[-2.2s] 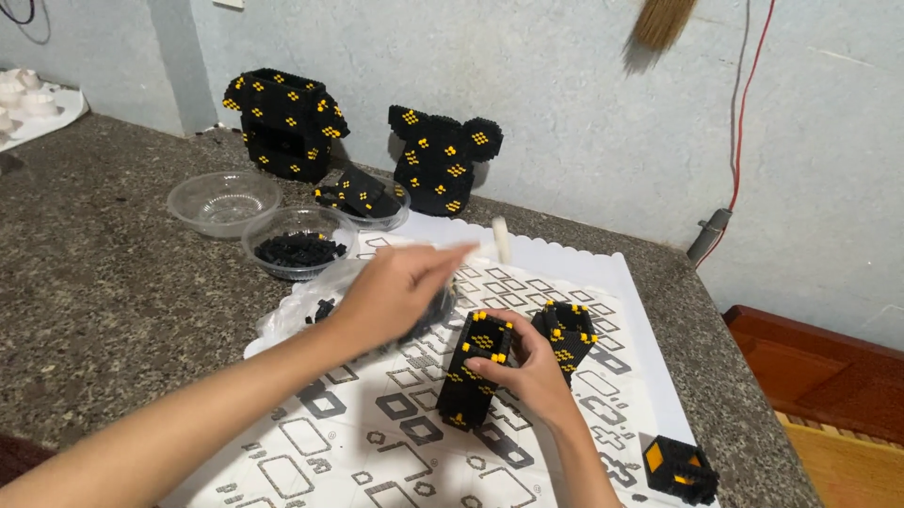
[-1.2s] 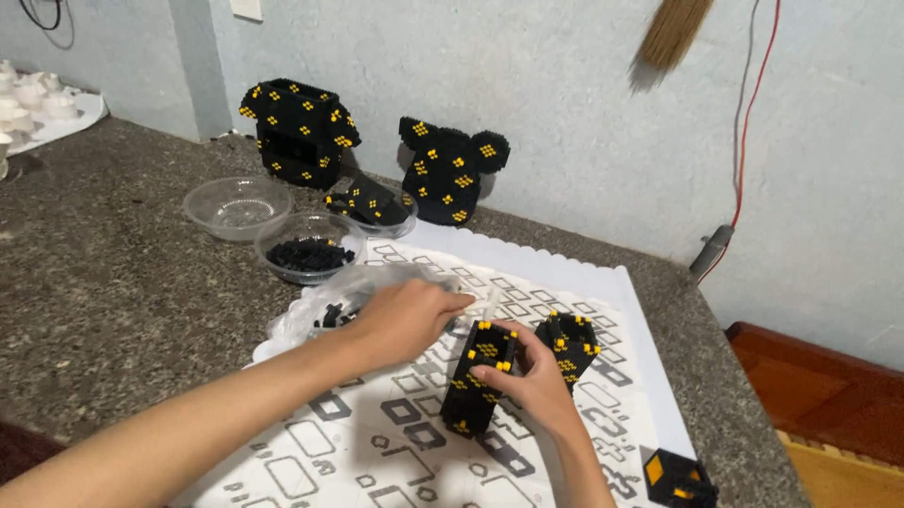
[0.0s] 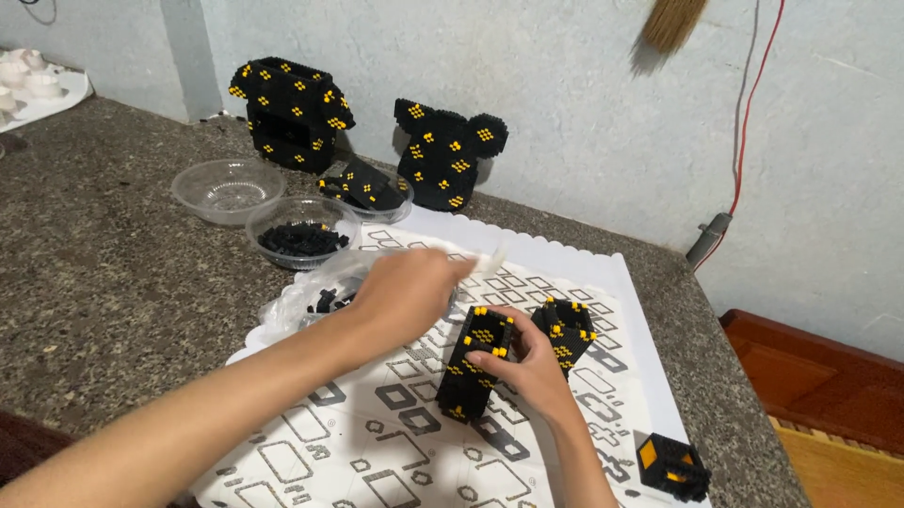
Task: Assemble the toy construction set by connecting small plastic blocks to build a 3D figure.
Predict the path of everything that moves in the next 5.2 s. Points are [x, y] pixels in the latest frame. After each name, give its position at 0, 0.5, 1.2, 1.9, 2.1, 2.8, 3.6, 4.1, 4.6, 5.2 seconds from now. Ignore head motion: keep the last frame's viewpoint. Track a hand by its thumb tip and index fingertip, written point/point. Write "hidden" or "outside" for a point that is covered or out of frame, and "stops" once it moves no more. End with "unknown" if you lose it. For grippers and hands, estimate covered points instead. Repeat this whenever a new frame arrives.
small white mallet: [482, 264] [467, 292] [468, 275] [454, 316] [443, 314] [411, 305] stops
tall black and yellow block tube: [475, 364] [477, 366] [479, 369] [482, 358] [483, 351] [480, 351] stops
clear plastic bag of blocks: [342, 292] [342, 292] [342, 292] [342, 292] [342, 292] [357, 252] [364, 268] [364, 268] [374, 265] [377, 265]
left hand: [450, 270]/[462, 267] [421, 305]/[441, 321] [427, 297]/[447, 283] [427, 335]/[453, 312] [404, 311]/[416, 330] [374, 309]/[402, 310] [344, 300]/[371, 294] [344, 315]/[371, 311] [428, 285]/[410, 284] [379, 268]/[369, 290]

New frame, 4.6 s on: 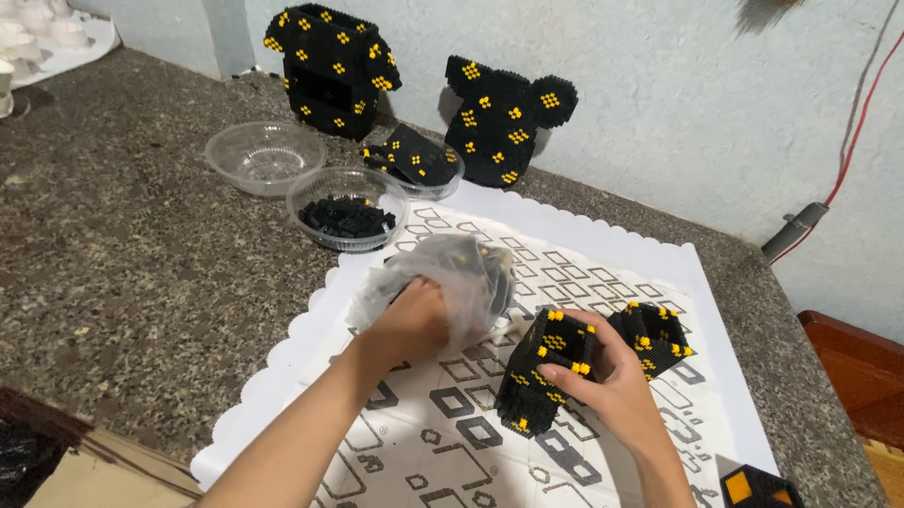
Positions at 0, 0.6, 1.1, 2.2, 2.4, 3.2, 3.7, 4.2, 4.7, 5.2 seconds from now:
tall black and yellow block tube: [544, 371] [542, 369] [543, 368] [542, 368] [542, 368] [544, 368] [551, 368] [559, 370] stops
clear plastic bag of blocks: [444, 289] [437, 278] [429, 277] [428, 294] [428, 292] [432, 293] [484, 285] stops
left hand: [485, 291]/[462, 287] [426, 264]/[414, 290] [430, 265]/[415, 283] [407, 297]/[423, 309] [411, 289]/[427, 304] [420, 287]/[440, 307] [531, 306]/[543, 302] [572, 291]/[584, 288] [564, 302]/[580, 312] [568, 303]/[575, 308]

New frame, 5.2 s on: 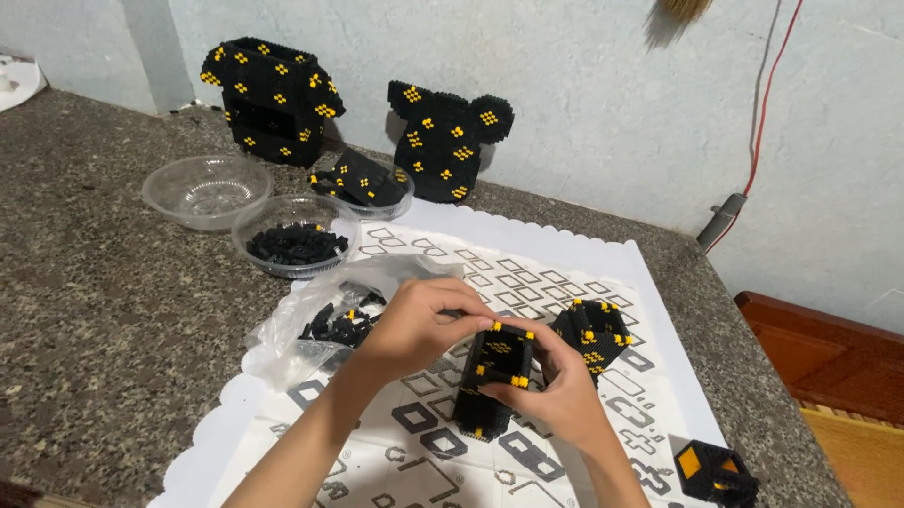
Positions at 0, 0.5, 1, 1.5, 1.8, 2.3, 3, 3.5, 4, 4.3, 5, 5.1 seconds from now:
small white mallet: hidden hidden hidden hidden hidden hidden [490, 233] [475, 297] [481, 295] [451, 327] [483, 278] [486, 258]
left hand: [488, 319]/[496, 322] [486, 318]/[493, 323] [482, 324]/[486, 327] [484, 321]/[483, 330] [482, 334]/[478, 344] [409, 350]/[434, 342] [458, 250]/[471, 226] [441, 303]/[462, 289] [453, 287]/[473, 261] [432, 315]/[462, 299] [446, 298]/[479, 276] [459, 282]/[479, 245]
right hand: [485, 387]/[496, 322] [482, 387]/[493, 321] [478, 389]/[490, 321] [477, 396]/[488, 325] [476, 394]/[487, 325] [484, 370]/[494, 318] [478, 375]/[492, 313] [480, 379]/[491, 322] [484, 377]/[496, 322] [482, 379]/[493, 325] [479, 405]/[488, 315] [472, 405]/[488, 316]

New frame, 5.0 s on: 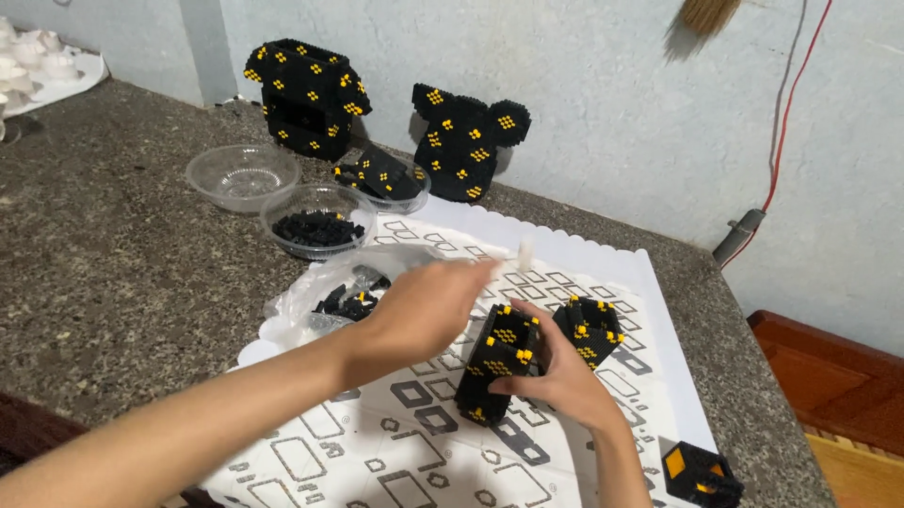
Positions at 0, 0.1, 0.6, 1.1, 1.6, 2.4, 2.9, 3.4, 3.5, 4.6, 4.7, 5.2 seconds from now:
small white mallet: [507, 264] [511, 244] [515, 242] [496, 273] [476, 303] [438, 373] stops
clear plastic bag of blocks: [359, 292] [359, 292] [359, 292] [359, 292] [359, 292] [393, 299] [405, 290] [398, 290] [396, 289] [397, 294] [361, 288] [361, 288]
left hand: [472, 281]/[504, 265] [485, 267]/[505, 235] [486, 265]/[511, 238] [437, 294]/[493, 270] [422, 307]/[469, 304] [371, 309]/[379, 317] [428, 274]/[421, 291] [426, 274]/[423, 280] [410, 276]/[416, 276] [357, 268]/[375, 266] [376, 258]/[393, 249] [478, 308]/[490, 305]
right hand: [496, 386]/[509, 305] [490, 385]/[510, 305] [489, 384]/[539, 319] [491, 382]/[517, 314] [492, 384]/[513, 317] [487, 393]/[537, 325] [486, 390]/[531, 325] [489, 387]/[540, 321] [488, 388]/[527, 322] [488, 370]/[502, 314] stops

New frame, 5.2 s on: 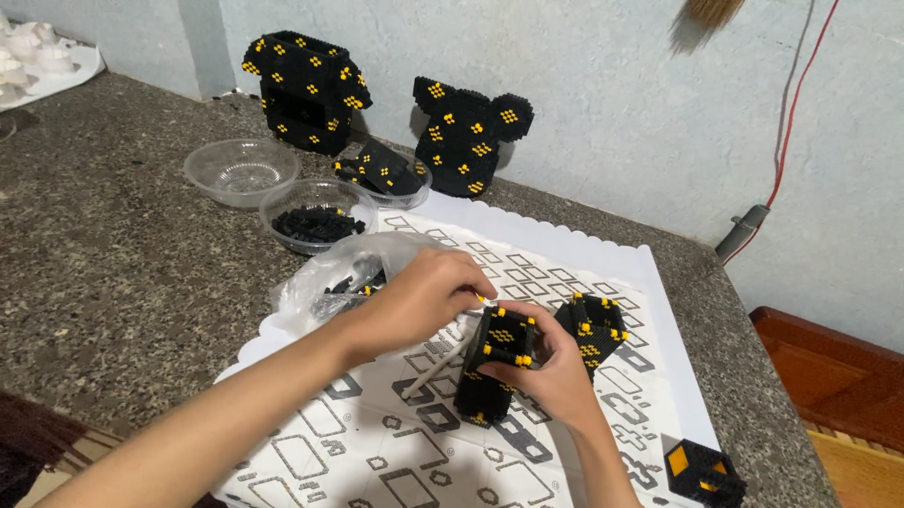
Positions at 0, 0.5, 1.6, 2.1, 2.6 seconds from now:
tiny yellow block: [480, 299] [494, 310] stops

